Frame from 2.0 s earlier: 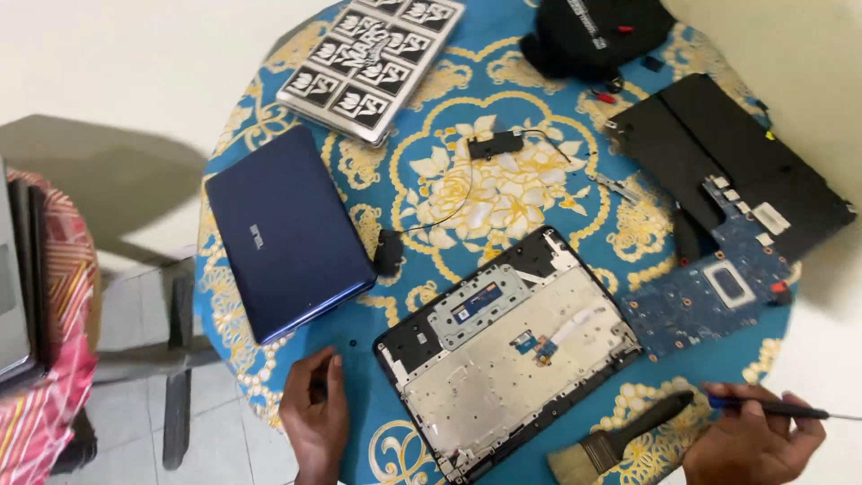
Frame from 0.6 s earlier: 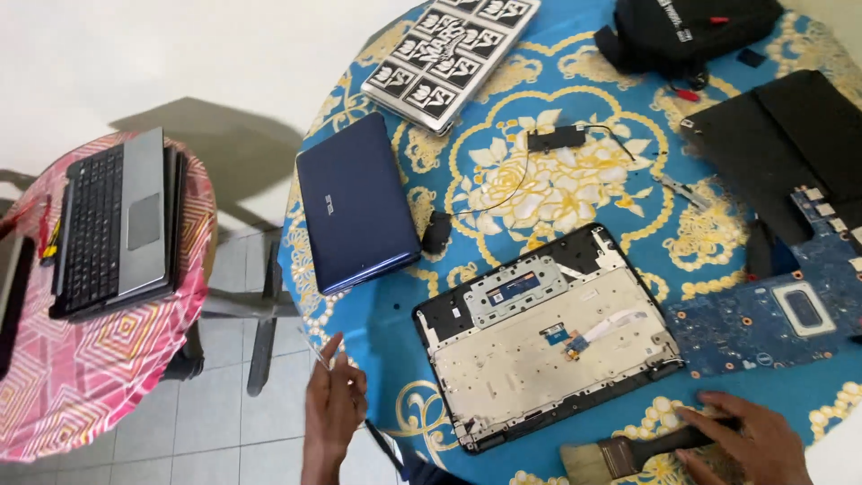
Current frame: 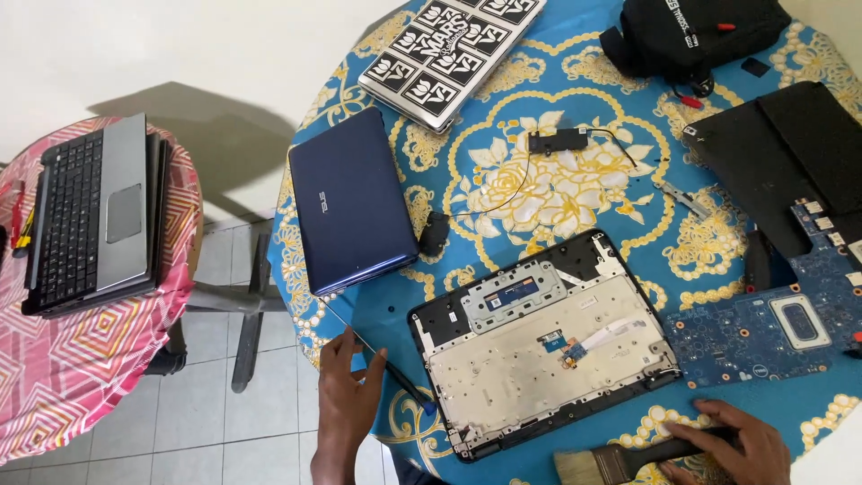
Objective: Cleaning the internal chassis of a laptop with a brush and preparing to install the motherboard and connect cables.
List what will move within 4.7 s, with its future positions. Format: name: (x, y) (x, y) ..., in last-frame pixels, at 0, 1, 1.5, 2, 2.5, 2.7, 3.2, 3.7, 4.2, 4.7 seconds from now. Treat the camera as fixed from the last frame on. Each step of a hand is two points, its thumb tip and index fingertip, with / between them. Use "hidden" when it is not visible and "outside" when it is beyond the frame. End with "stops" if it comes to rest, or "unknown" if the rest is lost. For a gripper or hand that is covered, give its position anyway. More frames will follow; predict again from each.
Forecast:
black and blue screwdriver: (391, 369) (338, 383) stops
black-handled paintbrush: (644, 457) (688, 427) (620, 339) (530, 316) (556, 300) (522, 303) (507, 332) (603, 138) (479, 243) (494, 252)
black wired laptop speaker assembly: (434, 233) (455, 234) (466, 235) (479, 231) (465, 249) (459, 251) (467, 246) (445, 234) (429, 289) (426, 406)
left hand: (380, 353)/(349, 328) (440, 248)/(449, 200) (470, 254)/(469, 224) (458, 271)/(458, 237) (434, 258)/(447, 256) (440, 263)/(453, 260) (436, 270)/(441, 254) (412, 259)/(418, 242) (366, 339)/(374, 302) (390, 419)/(379, 393)
right hand: (672, 457)/(670, 413) (726, 462)/(724, 437) (658, 392)/(658, 354) (566, 348)/(560, 318) (572, 348)/(575, 316) (542, 359)/(541, 326) (545, 360)/(536, 330) (603, 196)/(595, 166) (476, 322)/(469, 258) (512, 325)/(508, 308)

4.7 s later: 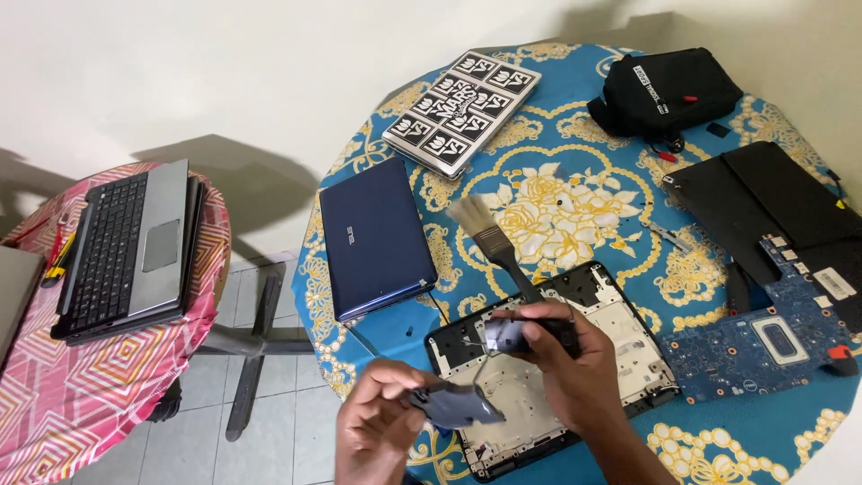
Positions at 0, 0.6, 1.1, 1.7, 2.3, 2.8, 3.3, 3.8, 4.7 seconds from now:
black-handled paintbrush: (512, 269) (440, 305) (624, 349) (626, 401) (584, 383) (563, 416) (570, 343) (595, 364) (666, 463)
black wired laptop speaker assembly: (454, 404) (452, 401) (434, 398) (444, 394) (434, 420) (445, 390) (451, 374) (459, 398) (478, 421)
left hand: (426, 409)/(417, 385) (446, 381)/(456, 379) (417, 386)/(427, 393) (436, 385)/(446, 390) (426, 379)/(436, 386) (460, 349)/(473, 365) (467, 341)/(469, 355) (473, 351)/(488, 367) (485, 388)/(492, 403)
right hand: (528, 332)/(524, 318) (469, 398)/(459, 344) (704, 381)/(669, 350) (722, 393)/(664, 392) (672, 395)/(639, 373) (681, 396)/(647, 370) (649, 354)/(631, 334) (666, 387)/(642, 360) (722, 443)/(709, 422)

